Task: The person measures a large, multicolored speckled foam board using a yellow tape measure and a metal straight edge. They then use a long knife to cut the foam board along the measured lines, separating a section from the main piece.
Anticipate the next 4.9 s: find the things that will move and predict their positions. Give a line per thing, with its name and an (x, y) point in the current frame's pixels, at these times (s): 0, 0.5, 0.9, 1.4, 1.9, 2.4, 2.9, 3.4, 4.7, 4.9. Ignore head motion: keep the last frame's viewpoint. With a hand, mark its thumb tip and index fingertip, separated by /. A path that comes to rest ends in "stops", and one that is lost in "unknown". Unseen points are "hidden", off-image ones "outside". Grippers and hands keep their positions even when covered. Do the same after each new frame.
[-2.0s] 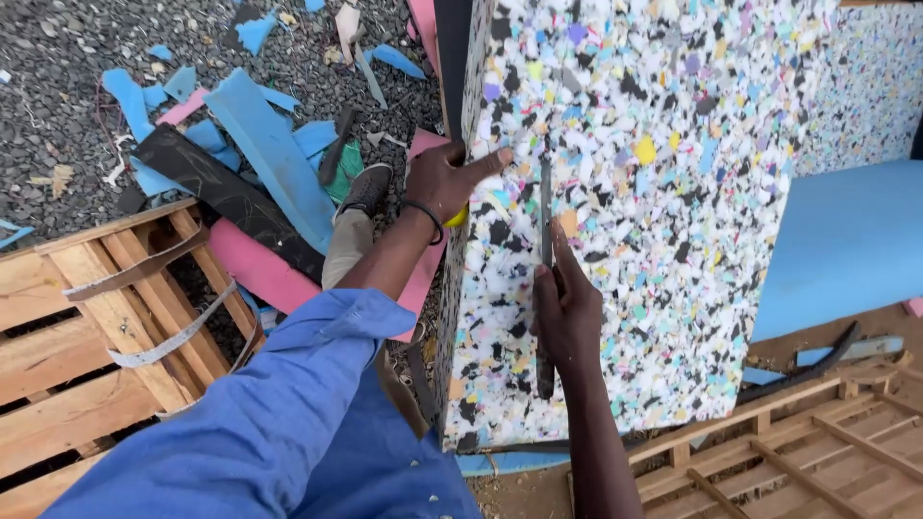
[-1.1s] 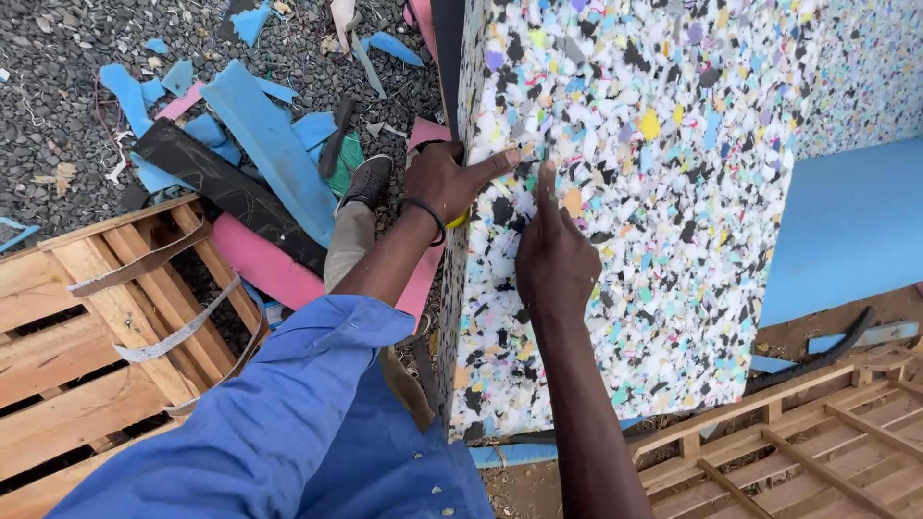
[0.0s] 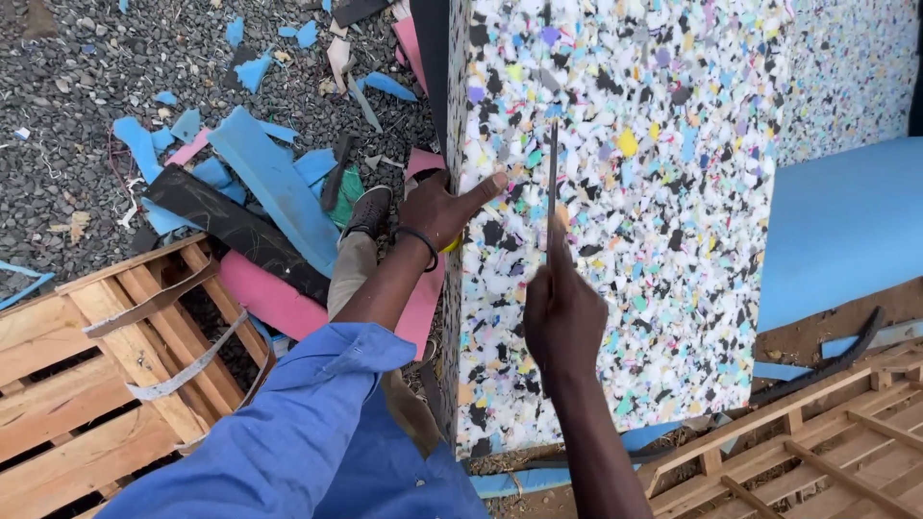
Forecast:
long thin metal blade knife: (552, 216) (521, 284) (532, 306) (532, 318) (590, 364) (597, 416) (527, 465) (592, 448) (553, 292) (541, 278)
yellow tape measure: (450, 242) hidden hidden hidden (444, 339) (436, 419) outside (473, 469) (451, 263) (443, 269)
left hand: (499, 181)/(452, 206) (496, 180)/(475, 186) (519, 275)/(452, 258) (497, 260)/(446, 246) (512, 289)/(442, 257) (511, 387)/(434, 323) outside/(525, 416) (520, 505)/(514, 461) (452, 259)/(460, 258) (451, 257)/(457, 266)
right hand: (546, 271)/(560, 220) (516, 355)/(523, 308) (528, 357)/(535, 311) (531, 379)/(531, 332) (593, 381)/(602, 336) (602, 433)/(631, 392) (484, 496)/(478, 463) (550, 459)/(549, 458) (568, 310)/(562, 278) (540, 293)/(545, 265)

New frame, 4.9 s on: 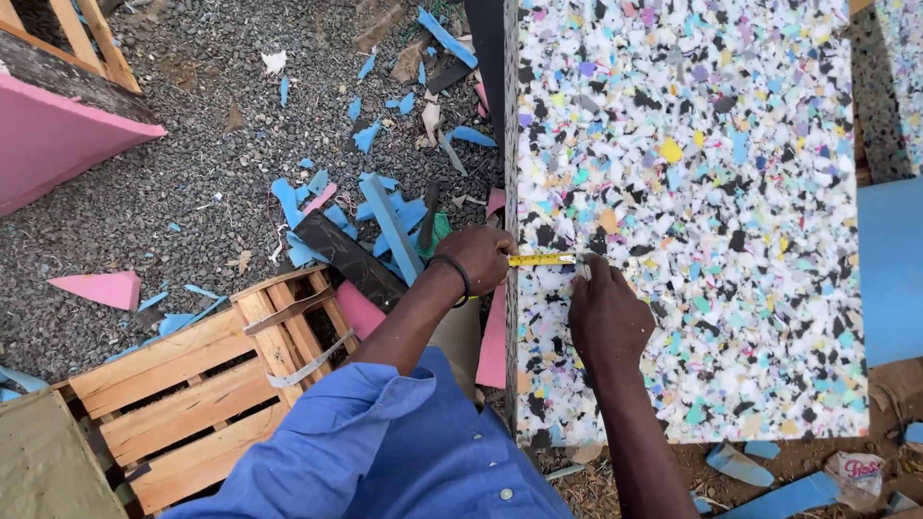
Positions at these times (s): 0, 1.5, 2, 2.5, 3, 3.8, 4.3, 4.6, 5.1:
long thin metal blade knife: (586, 271) (599, 384) (596, 428) (596, 488) (607, 357) (646, 349) (688, 341) (611, 279) (585, 317)
yellow tape measure: (498, 265) (474, 264) (469, 316) (503, 362) (477, 248) (504, 478) (485, 353) (490, 339) (496, 318)
left hand: (505, 255)/(512, 264) (505, 248)/(516, 252) (502, 296)/(506, 306) (501, 353)/(508, 370) (502, 245)/(513, 234) (497, 469)/(504, 483) (517, 303)/(516, 310) (560, 292)/(484, 268) (568, 277)/(511, 252)
right hand: (584, 283)/(590, 260) (568, 257)/(585, 253) (569, 303)/(575, 307) (574, 370)/(584, 372) (587, 243)/(588, 247) (562, 500)/(574, 500) (726, 299)/(771, 298) (609, 337)/(602, 327) (590, 368)/(598, 331)

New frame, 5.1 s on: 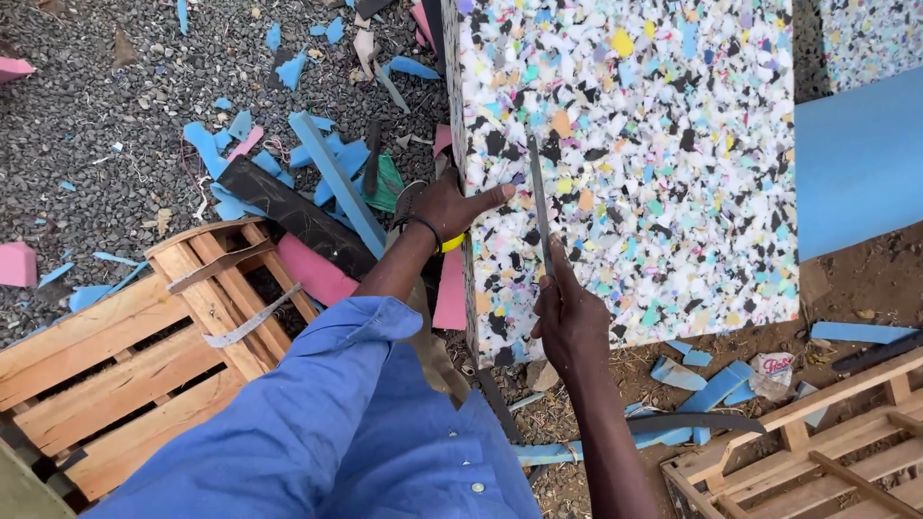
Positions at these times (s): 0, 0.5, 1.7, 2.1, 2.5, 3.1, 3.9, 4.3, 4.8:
long thin metal blade knife: (544, 231) (540, 189) (536, 272) (563, 231) (532, 130) (536, 189) (540, 308) (544, 320) (542, 320)
yellow tape measure: (451, 241) (458, 242) (454, 243) (452, 220) (449, 195) (448, 196) (451, 201) (455, 261) (461, 339)
left hand: (525, 184)/(462, 172) (522, 176)/(460, 166) (506, 172)/(460, 169) (509, 170)/(435, 152) (515, 133)/(457, 144) (498, 131)/(454, 158) (495, 134)/(449, 157) (523, 305)/(472, 274) (515, 296)/(475, 268)
right hand: (551, 282)/(558, 245) (547, 239)/(547, 193) (546, 336)/(542, 287) (562, 292)/(567, 255) (541, 191)/(536, 142) (545, 255)/(546, 197) (538, 367)/(548, 320) (546, 372)/(551, 329) (537, 369)/(560, 323)

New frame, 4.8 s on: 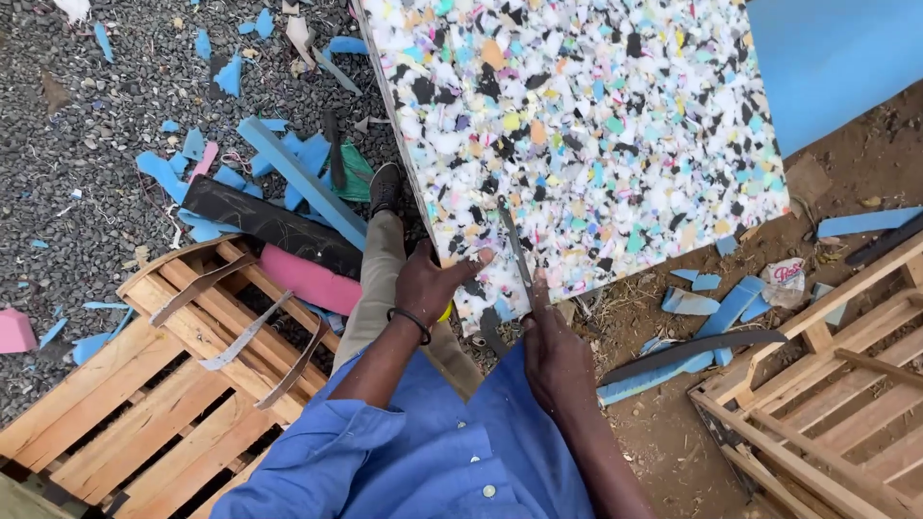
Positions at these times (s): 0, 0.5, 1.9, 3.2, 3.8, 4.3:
long thin metal blade knife: (524, 274) (538, 342) (515, 272) (506, 209) (517, 276) (520, 288)
yellow tape measure: (444, 310) (444, 313) (439, 304) (409, 238) stops
left hand: (486, 254)/(446, 235) (489, 258)/(450, 240) (473, 247)/(420, 229) (463, 172)/(408, 198) (454, 171)/(438, 173) (451, 168)/(444, 182)
right hand: (528, 324)/(542, 272) (518, 420)/(511, 408) (520, 327)/(524, 290) (521, 284)/(523, 240) (528, 338)/(529, 298) (531, 352)/(531, 318)

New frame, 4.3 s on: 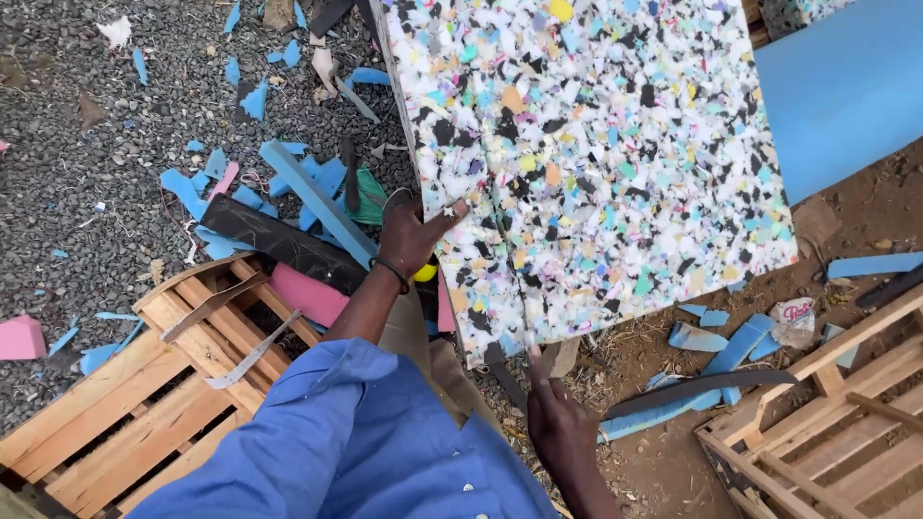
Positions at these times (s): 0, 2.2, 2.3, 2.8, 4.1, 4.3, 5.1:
long thin metal blade knife: (525, 324) hidden (604, 224) (600, 16) (765, 223) (722, 189) outside
yellow tape measure: (424, 270) (393, 87) (389, 84) (395, 148) (393, 195) (392, 195) outside
large speckled foam board: (580, 87) (580, 87) (580, 87) (579, 95) (566, 131) (571, 126) (582, 140)
left hand: (463, 207)/(455, 218) outside/(394, 57) outside/(395, 46) (455, 58)/(399, 86) (417, 121)/(392, 123) (421, 119)/(389, 127) outside

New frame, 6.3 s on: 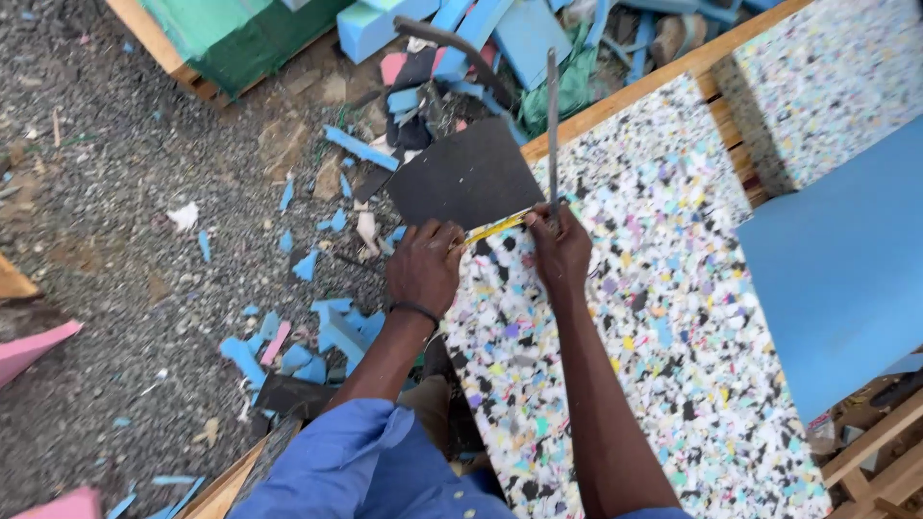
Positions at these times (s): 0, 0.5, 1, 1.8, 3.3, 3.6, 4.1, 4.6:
long thin metal blade knife: (552, 156) (545, 165) (539, 173) (608, 199) outside outside outside (776, 84)
yellow tape measure: (459, 248) (455, 247) (457, 247) (384, 177) outside outside outside (673, 24)
left hand: (462, 245)/(460, 246) (463, 249)/(457, 250) (463, 251)/(459, 253) (436, 162)/(423, 160) outside outside outside (690, 34)/(688, 36)
right hand: (527, 213)/(536, 212) (523, 231)/(533, 224) (529, 237)/(543, 229) (566, 233)/(557, 257) outside outside outside (751, 79)/(737, 91)

